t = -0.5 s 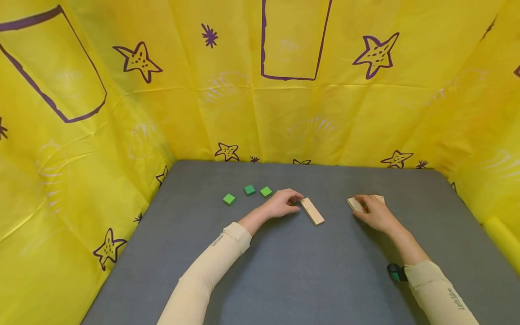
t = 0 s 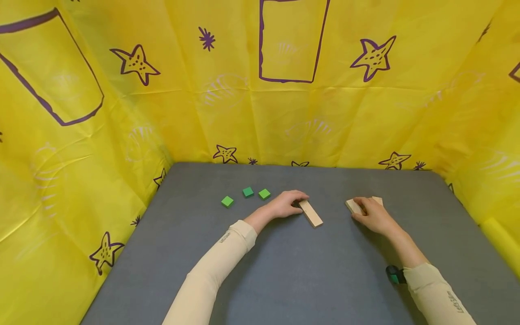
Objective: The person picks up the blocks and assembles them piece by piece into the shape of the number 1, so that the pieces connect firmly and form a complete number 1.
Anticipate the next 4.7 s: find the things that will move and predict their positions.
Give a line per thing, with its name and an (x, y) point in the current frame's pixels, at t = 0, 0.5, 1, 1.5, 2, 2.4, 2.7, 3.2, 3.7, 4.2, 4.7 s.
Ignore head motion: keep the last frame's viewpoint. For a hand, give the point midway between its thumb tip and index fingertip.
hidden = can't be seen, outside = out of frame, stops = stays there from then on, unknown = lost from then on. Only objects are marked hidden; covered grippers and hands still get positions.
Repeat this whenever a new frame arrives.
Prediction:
light wooden rectangular block: (311, 213) (312, 215) (312, 216) (312, 215) (309, 214) (304, 213) (301, 215) (298, 224) (297, 239) (297, 253) (300, 268)
left hand: (304, 205) (304, 208) (302, 213) (301, 214) (297, 214) (291, 215) (290, 217) (286, 227) (283, 243) (284, 257) (285, 271)

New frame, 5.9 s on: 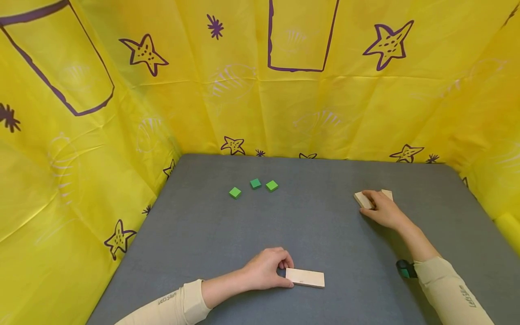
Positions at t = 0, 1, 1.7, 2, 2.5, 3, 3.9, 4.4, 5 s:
light wooden rectangular block: (363, 200) (363, 201) (362, 202) (361, 202) (361, 202) (355, 204) (336, 211) (326, 220) (315, 231)
right hand: (360, 201) (362, 203) (363, 205) (363, 205) (362, 206) (357, 208) (338, 213) (327, 223) (316, 235)

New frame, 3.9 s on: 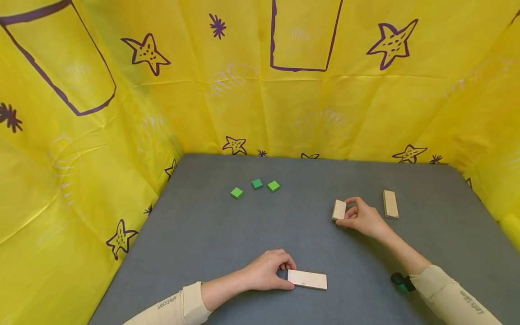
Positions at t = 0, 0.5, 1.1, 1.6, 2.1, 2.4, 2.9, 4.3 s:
light wooden rectangular block: (339, 211) (328, 220) (318, 232) (312, 238) (307, 248) (307, 251) stops
right hand: (341, 214) (330, 223) (318, 235) (313, 243) (308, 253) (308, 256) stops

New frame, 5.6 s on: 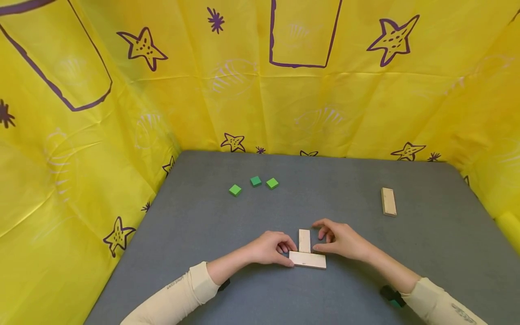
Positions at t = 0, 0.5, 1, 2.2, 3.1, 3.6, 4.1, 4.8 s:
light wooden rectangular block: (388, 201) (388, 201) (388, 201) (389, 201) (388, 202) (387, 202) (382, 201) (369, 199)
right hand: (311, 240) (339, 220) (369, 203) (387, 200) (388, 202) (386, 202) (381, 201) (368, 198)

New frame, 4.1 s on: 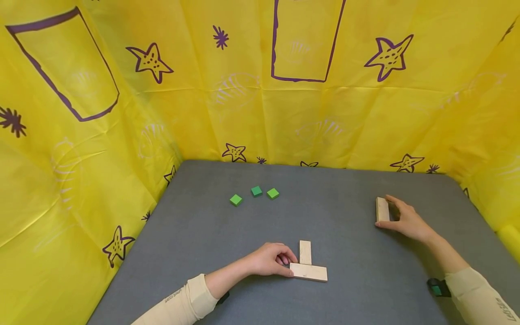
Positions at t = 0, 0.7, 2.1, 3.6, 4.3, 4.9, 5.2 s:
light wooden rectangular block: (382, 210) (369, 209) (338, 211) (311, 221) (306, 223) stops
right hand: (382, 211) (368, 208) (336, 210) (306, 222) (301, 224) stops

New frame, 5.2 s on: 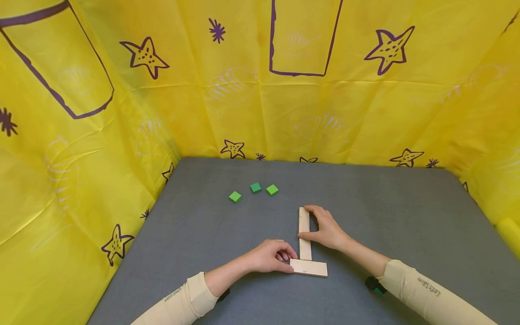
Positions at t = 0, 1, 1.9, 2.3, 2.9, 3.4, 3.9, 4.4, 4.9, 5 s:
right hand: (300, 222) (302, 222) (300, 209) (292, 201) (276, 194) (267, 189) (261, 187) (255, 187) stops

